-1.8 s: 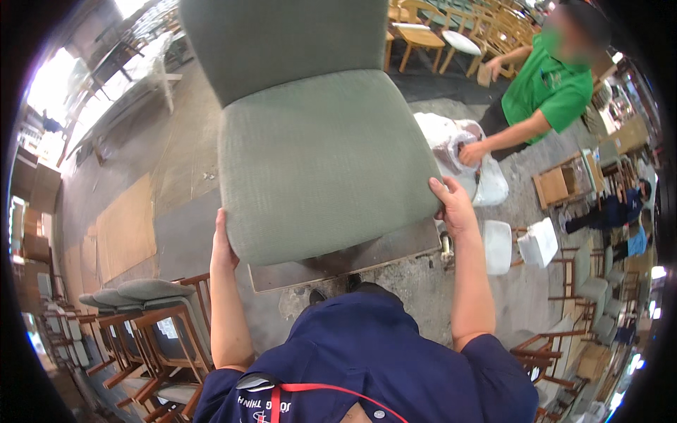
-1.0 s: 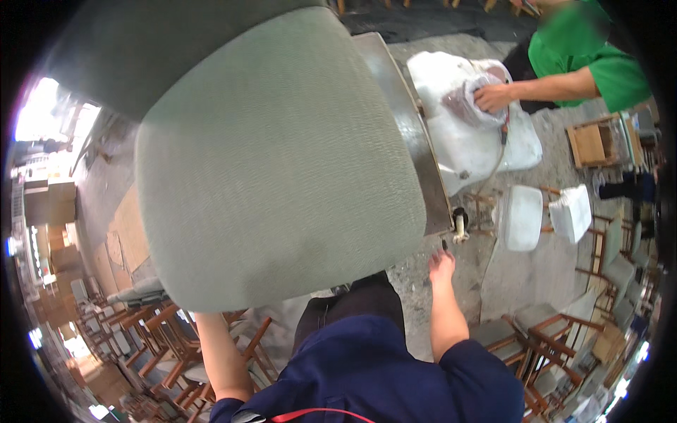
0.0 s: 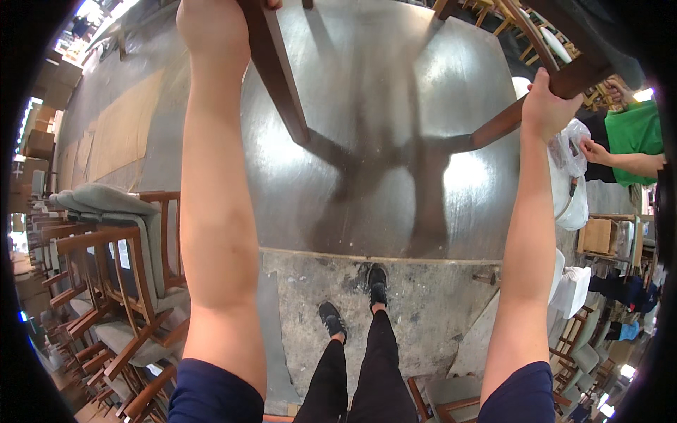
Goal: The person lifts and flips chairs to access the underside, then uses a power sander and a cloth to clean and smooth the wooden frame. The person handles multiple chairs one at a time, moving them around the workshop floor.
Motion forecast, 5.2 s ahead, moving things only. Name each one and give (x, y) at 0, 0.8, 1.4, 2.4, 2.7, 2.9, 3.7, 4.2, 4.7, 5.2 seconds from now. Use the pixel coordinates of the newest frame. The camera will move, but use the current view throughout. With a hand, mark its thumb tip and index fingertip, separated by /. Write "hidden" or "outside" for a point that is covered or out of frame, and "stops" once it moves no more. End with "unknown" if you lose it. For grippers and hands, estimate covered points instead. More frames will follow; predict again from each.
grey-green upholstered wooden chair: (550, 32) outside outside outside outside outside outside outside (404, 28) (403, 15)
left hand: outside outside outside outside outside outside (128, 76)/(206, 62) (150, 28)/(212, 51) (91, 45)/(144, 75) unknown
right hand: (540, 62)/(557, 77) (522, 29)/(539, 37) (519, 23)/(534, 29) (515, 17)/(530, 22) (512, 15)/(526, 19) (508, 12)/(516, 11) unknown

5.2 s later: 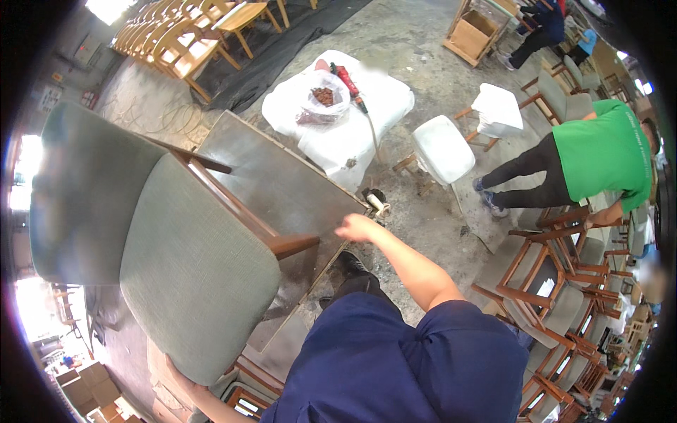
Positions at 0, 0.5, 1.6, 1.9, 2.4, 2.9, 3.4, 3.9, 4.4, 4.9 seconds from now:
grey-green upholstered wooden chair: (188, 254) (167, 236) outside outside (541, 323) (593, 155) (558, 85) (564, 90) (561, 93) (550, 83)
left hand: (162, 355)/(175, 344) (158, 323)/(168, 308) (224, 360)/(223, 349) (178, 373)/(177, 361) (640, 129)/(609, 118) unknown
right hand: (335, 233)/(344, 232) (146, 154)/(168, 145) unknown

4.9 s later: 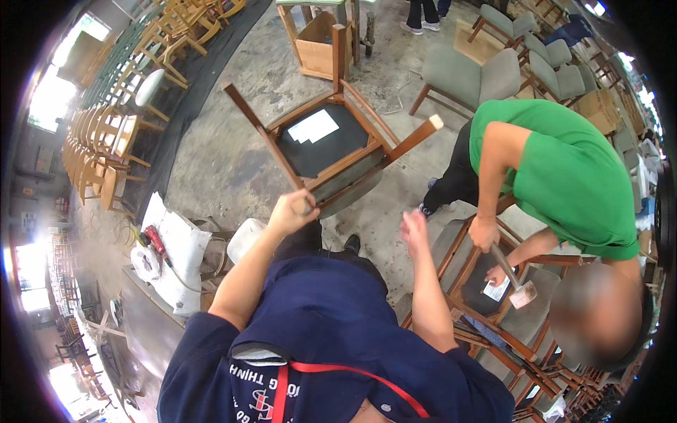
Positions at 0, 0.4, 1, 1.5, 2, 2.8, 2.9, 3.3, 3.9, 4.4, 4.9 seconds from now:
grey-green upholstered wooden chair: (323, 143) (313, 147) (300, 149) (321, 154) stops
left hand: (316, 211)/(310, 205) (339, 223)/(334, 215) (341, 231)/(343, 212) (318, 335)/(318, 321) (345, 405)/(342, 398) outside outside outside outside stops
right hand: (401, 211)/(409, 208) (402, 115)/(420, 116) (372, 299)/(370, 301) (343, 359)/(347, 360) outside outside outside outside outside outside outside

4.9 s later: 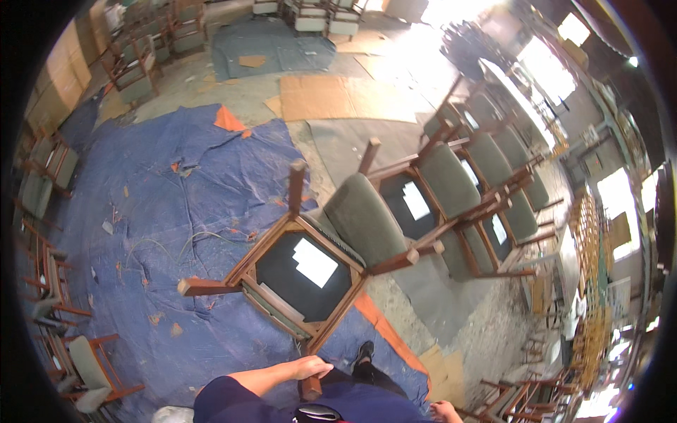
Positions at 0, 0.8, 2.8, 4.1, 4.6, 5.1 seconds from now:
grey-green upholstered wooden chair: (304, 275) (301, 300) (545, 317) (591, 284) (591, 266) (586, 269)
left hand: (338, 366)/(320, 377) (278, 341)/(315, 383) unknown
right hand: (424, 401)/(425, 403) (405, 385)/(406, 380) (560, 384)/(559, 377) (605, 318)/(602, 325) (619, 293)/(619, 297) (620, 255)/(621, 260)

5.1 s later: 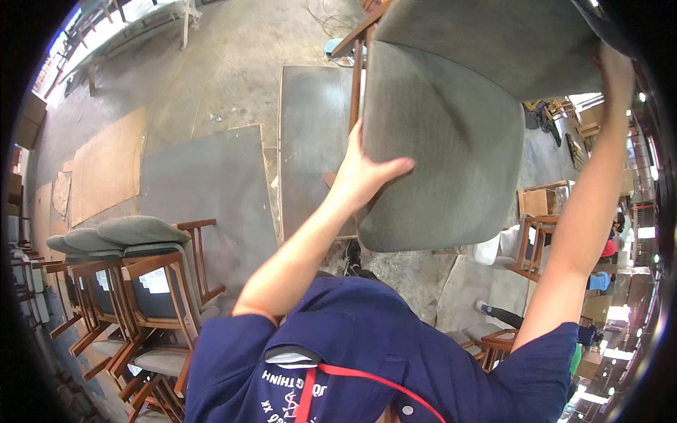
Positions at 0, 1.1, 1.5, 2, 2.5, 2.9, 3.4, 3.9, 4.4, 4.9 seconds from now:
grey-green upholstered wooden chair: (444, 132) (441, 112) (439, 114) (437, 104) (433, 103) (461, 167) (501, 284) (519, 326) (519, 303) (550, 252)
left hand: (410, 155)/(368, 112) (335, 122)/(323, 122) (341, 120)/(329, 120) (373, 87)/(360, 100) (383, 115)/(350, 116) (423, 254)/(384, 199) (353, 192)/(373, 197) (547, 209)/(547, 224) (592, 279)/(583, 286) (556, 260)/(551, 261)
right hand: (581, 16)/(585, 22) (500, 154)/(485, 156) (499, 155)/(485, 155) (471, 80)/(466, 89) (480, 73)/(462, 79) (542, 150)/(538, 146) (519, 353)/(526, 330) (481, 391)/(479, 379) (463, 355)/(457, 349) (484, 304)/(476, 302)

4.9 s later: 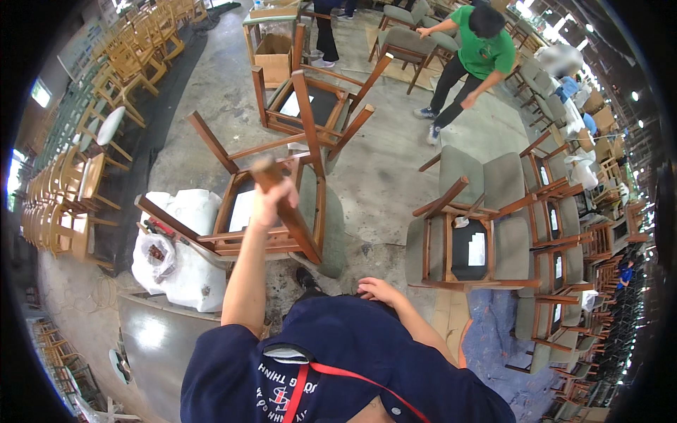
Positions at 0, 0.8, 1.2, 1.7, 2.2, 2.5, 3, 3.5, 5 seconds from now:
grey-green upholstered wooden chair: (270, 211) (295, 204) (299, 204) (303, 212) (285, 219) (283, 224) (279, 215) (265, 222) (288, 212)
red power sander: (161, 225) (161, 225) (161, 225) (161, 225) (161, 225) (161, 225) (161, 225) (161, 225) (153, 214)
left hand: (296, 181)/(296, 193) (363, 268)/(357, 256) (371, 265)/(362, 255) (382, 271)/(371, 260) (225, 262)/(197, 266) (208, 240)/(203, 240) (199, 221)/(196, 222) (226, 244)/(215, 230) (160, 236)/(161, 245)
right hand: (361, 284)/(361, 282) (349, 154)/(352, 135) (346, 130)/(348, 128) (358, 133)/(361, 129) (365, 144)/(371, 138) (379, 149)/(387, 143) (377, 131)/(387, 123) (372, 260)/(374, 260) (363, 317)/(370, 315)

